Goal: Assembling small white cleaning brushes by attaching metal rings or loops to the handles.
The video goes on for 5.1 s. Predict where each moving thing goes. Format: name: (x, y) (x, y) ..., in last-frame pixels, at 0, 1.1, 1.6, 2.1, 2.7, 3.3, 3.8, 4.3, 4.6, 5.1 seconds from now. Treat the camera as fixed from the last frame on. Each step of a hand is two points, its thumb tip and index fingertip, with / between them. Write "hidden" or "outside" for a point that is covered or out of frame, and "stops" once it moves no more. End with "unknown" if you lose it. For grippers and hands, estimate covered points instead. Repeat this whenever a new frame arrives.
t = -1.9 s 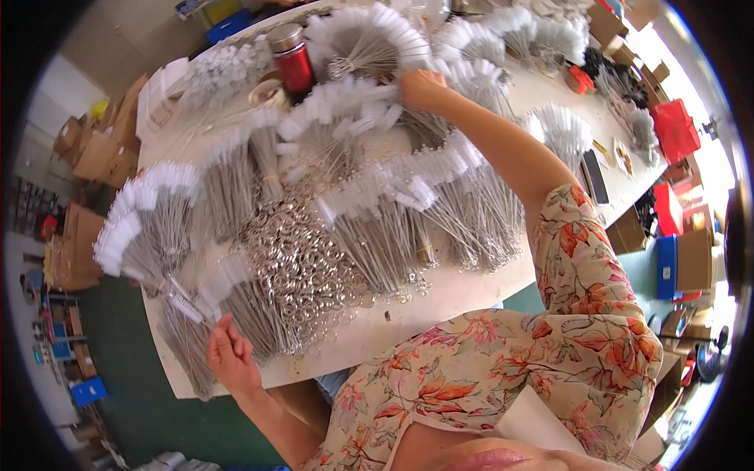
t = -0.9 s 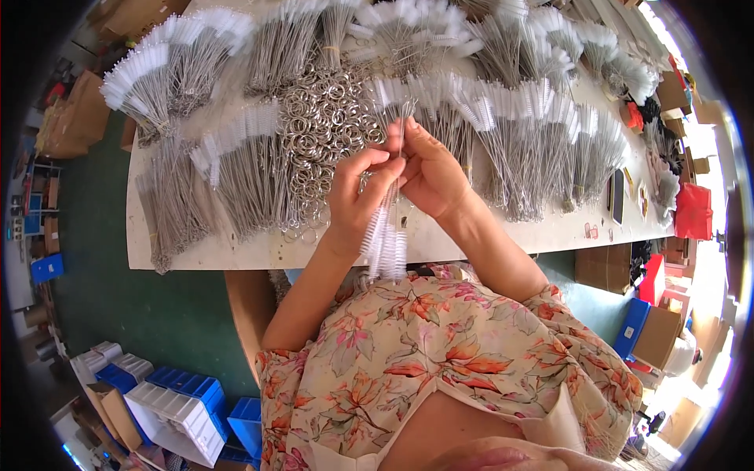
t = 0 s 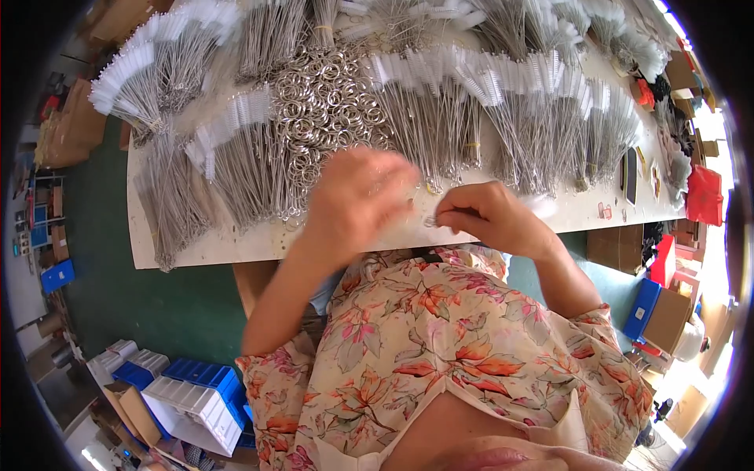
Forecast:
bunch of white wire brushes: (507, 212) (496, 167) (359, 192) (316, 217) (309, 223) (455, 220) (430, 207) stops
bunch of white wire brushes: hidden hidden hidden hidden hidden hidden hidden hidden (481, 97) (542, 73)
metal ring: hidden (358, 183) (344, 167) (348, 194) (330, 193) (371, 221) (353, 235) stops
left hand: (400, 185)/(400, 165) (352, 191)/(354, 160) (335, 185)/(329, 151) (331, 206)/(335, 171) (325, 206)/(323, 172) (194, 182)/(187, 171) (146, 194)/(144, 196) (248, 144)/(239, 149) (238, 147)/(236, 152) (189, 128)/(193, 121)
right hand: (451, 216)/(454, 217) (397, 214)/(380, 201) (361, 177)/(350, 179) (360, 197)/(358, 200) (345, 199)/(342, 191) (385, 225)/(382, 221) (397, 133)/(400, 129) (388, 93)/(396, 89) (488, 109)/(496, 104) (547, 100)/(545, 100)

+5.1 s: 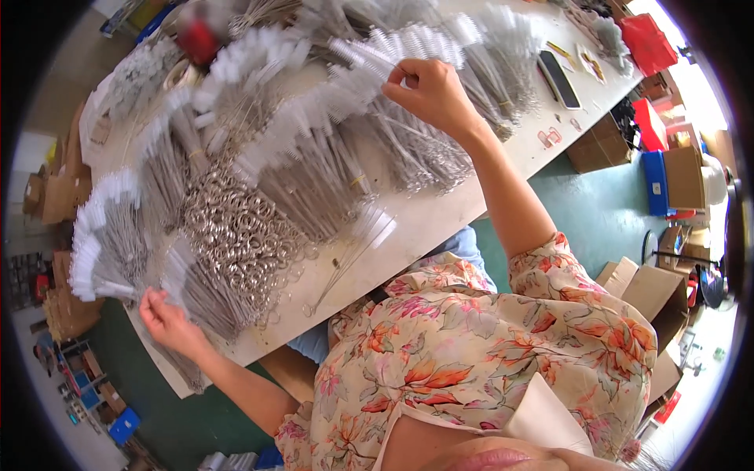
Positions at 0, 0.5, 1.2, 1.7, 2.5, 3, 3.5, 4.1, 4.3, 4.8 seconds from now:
bunch of white wire brushes: (353, 254) (353, 254) (353, 254) (353, 254) (353, 254) (361, 231) (363, 287) (305, 281) (311, 290) (315, 294)
bunch of white wire brushes: (375, 61) (504, 22) (272, 155) (300, 228) (416, 234) (370, 249) (347, 296) (279, 300) (286, 312) (294, 313)
metal ring: (307, 310) (307, 310) hidden hidden hidden (282, 303) (267, 315) (249, 312) stops
left hand: (152, 296)/(152, 288) (172, 302)/(173, 288) (297, 192)/(287, 166) (306, 251)/(287, 243) (345, 308)/(324, 295) (289, 301)/(281, 302) (272, 309)/(269, 296) (266, 308)/(240, 294) (258, 305)/(235, 289) (242, 301)/(248, 297)
right hand: (396, 84)/(398, 82) (508, 27)/(501, 27) (291, 179)/(273, 177) (286, 175)/(274, 200) (385, 262)/(389, 261) (321, 298)/(319, 291) (312, 298)/(314, 301) (271, 294)/(267, 288) (266, 297)/(265, 293) (274, 300)/(273, 294)

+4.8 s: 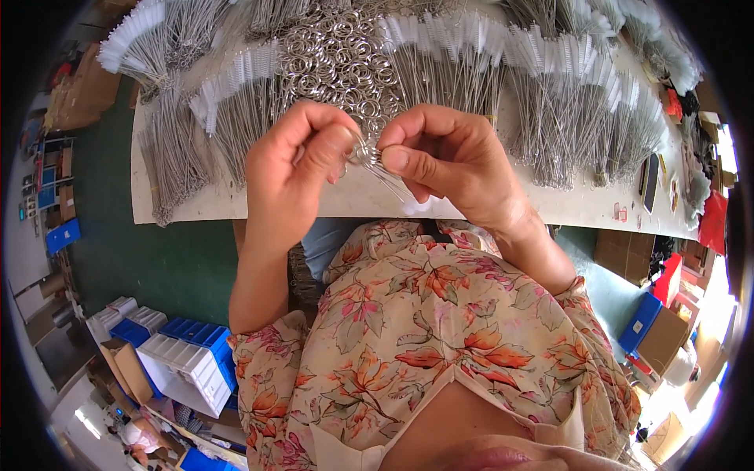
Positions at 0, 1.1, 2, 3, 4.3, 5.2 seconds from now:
bunch of white wire brushes: (398, 186) (319, 214) (333, 317) hidden hidden hidden
bunch of white wire brushes: (398, 186) (289, 260) (331, 318) hidden hidden hidden
bunch of white wire brushes: hidden hidden hidden hidden outside (197, 111)
metal ring: (357, 146) (288, 223) hidden hidden hidden hidden
left hand: (344, 132)/(351, 133) (235, 215)/(267, 203) (305, 322)/(310, 323) (199, 7)/(195, 2) (245, 20)/(255, 6) (199, 149)/(219, 141)
right hand: (390, 156)/(384, 151) (381, 186)/(389, 175) (347, 203)/(352, 200) (511, 59)/(513, 58) (592, 27)/(600, 35) outside

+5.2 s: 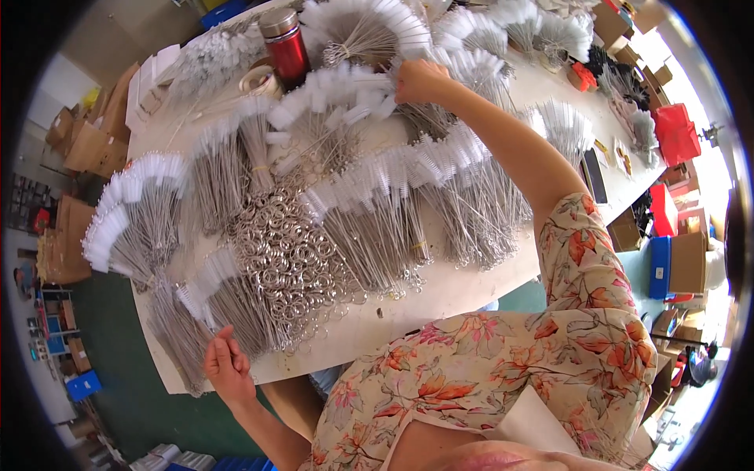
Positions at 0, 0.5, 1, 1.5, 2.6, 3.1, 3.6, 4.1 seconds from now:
bunch of white wire brushes: (200, 312) (217, 287) (304, 257) (465, 242) (379, 302) (441, 272) (332, 317) (363, 326)
metal ring: hidden hidden hidden hidden (340, 306) (345, 332) (326, 314) (326, 319)
left hand: (215, 340)/(226, 330) (238, 323)/(251, 310) (304, 265)/(293, 257) (373, 312)/(370, 305) (333, 331)/(333, 325) (337, 357)/(326, 338) (321, 343)/(307, 330) (316, 344)/(312, 323)
right hand: (401, 97)/(402, 85) (383, 37)/(394, 38) (331, 245)/(311, 233) (415, 271)/(418, 275) (367, 327)/(362, 322) (368, 358)/(353, 358) (329, 342)/(328, 343) (337, 345)/(337, 347)

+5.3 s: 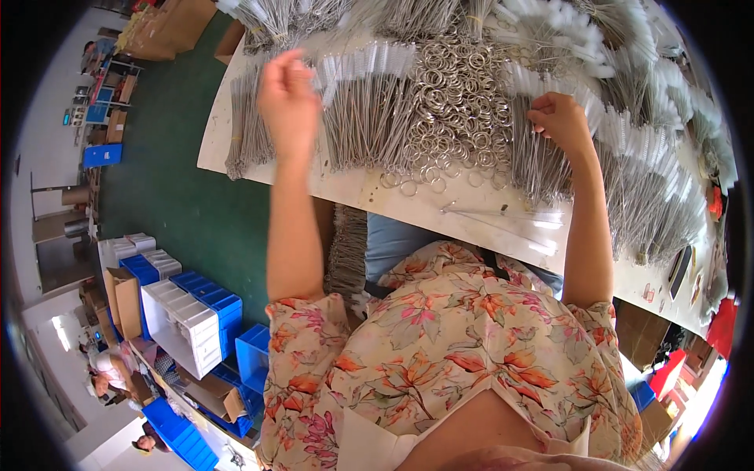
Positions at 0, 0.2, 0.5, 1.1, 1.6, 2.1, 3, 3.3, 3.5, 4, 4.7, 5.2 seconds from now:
bunch of white wire brushes: (507, 224) (507, 224) (507, 224) (507, 224) (507, 224) (507, 224) (507, 224) (507, 224) (507, 224) (507, 224) (527, 234) (509, 245)
bunch of white wire brushes: hidden hidden (528, 85) (657, 160) (708, 209) (712, 189) (555, 192) (593, 229) (574, 220) (631, 293) (539, 239) (528, 248)
metal ring: (448, 208) (448, 208) (448, 208) (448, 208) (448, 208) (448, 208) hidden hidden hidden hidden (471, 204) (509, 193)
left hand: (301, 61)/(300, 58) (248, 100)/(236, 106) (234, 114)/(227, 122) (208, 75)/(204, 63) (272, 89)/(288, 82) (393, 86)/(406, 89) (551, 180)/(565, 165) (592, 206)/(577, 67) (562, 212)/(559, 162) (485, 202)/(487, 187) (455, 199)/(468, 193) (487, 195)/(510, 172)
right hand: (533, 111)/(537, 108) (525, 112)/(532, 114) (526, 107)/(531, 113) (653, 176)/(656, 174) (704, 219)/(700, 212) (705, 205)/(704, 203) (609, 138)/(595, 129) (552, 177)/(540, 171) (553, 196)/(541, 191) (602, 272)/(601, 268) (477, 231)/(476, 222) (521, 220)/(506, 222)

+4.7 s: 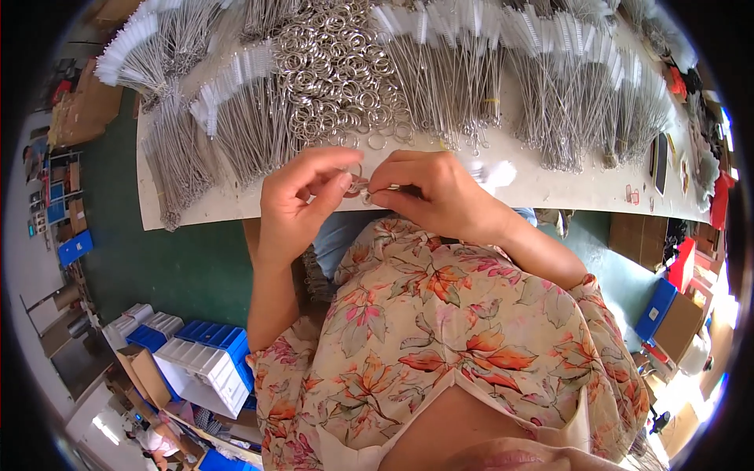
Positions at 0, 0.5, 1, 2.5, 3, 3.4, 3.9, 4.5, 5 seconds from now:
bunch of white wire brushes: (454, 179) (428, 200) (410, 154) (298, 178) (279, 284) (348, 313) hidden hidden hidden
bunch of white wire brushes: (459, 183) (431, 202) (410, 143) (270, 207) (273, 291) (343, 315) hidden hidden hidden
metal ring: (356, 177) (375, 153) (397, 128) (267, 167) (259, 263) (316, 311) hidden hidden hidden
left hand: (342, 177)/(352, 165) (357, 164)/(369, 128) (377, 130)/(383, 90) (231, 155)/(264, 145) (250, 266)/(256, 265) (310, 310)/(315, 309) (216, 301)/(211, 298) (201, 7)/(197, 5) outside
right hand: (382, 200)/(377, 191) (408, 174)/(396, 182) (415, 134)/(409, 130) (351, 156)/(350, 142) (359, 193)/(360, 188) (365, 185)/(366, 180) (367, 186)/(365, 181) (467, 102)/(469, 97) outside

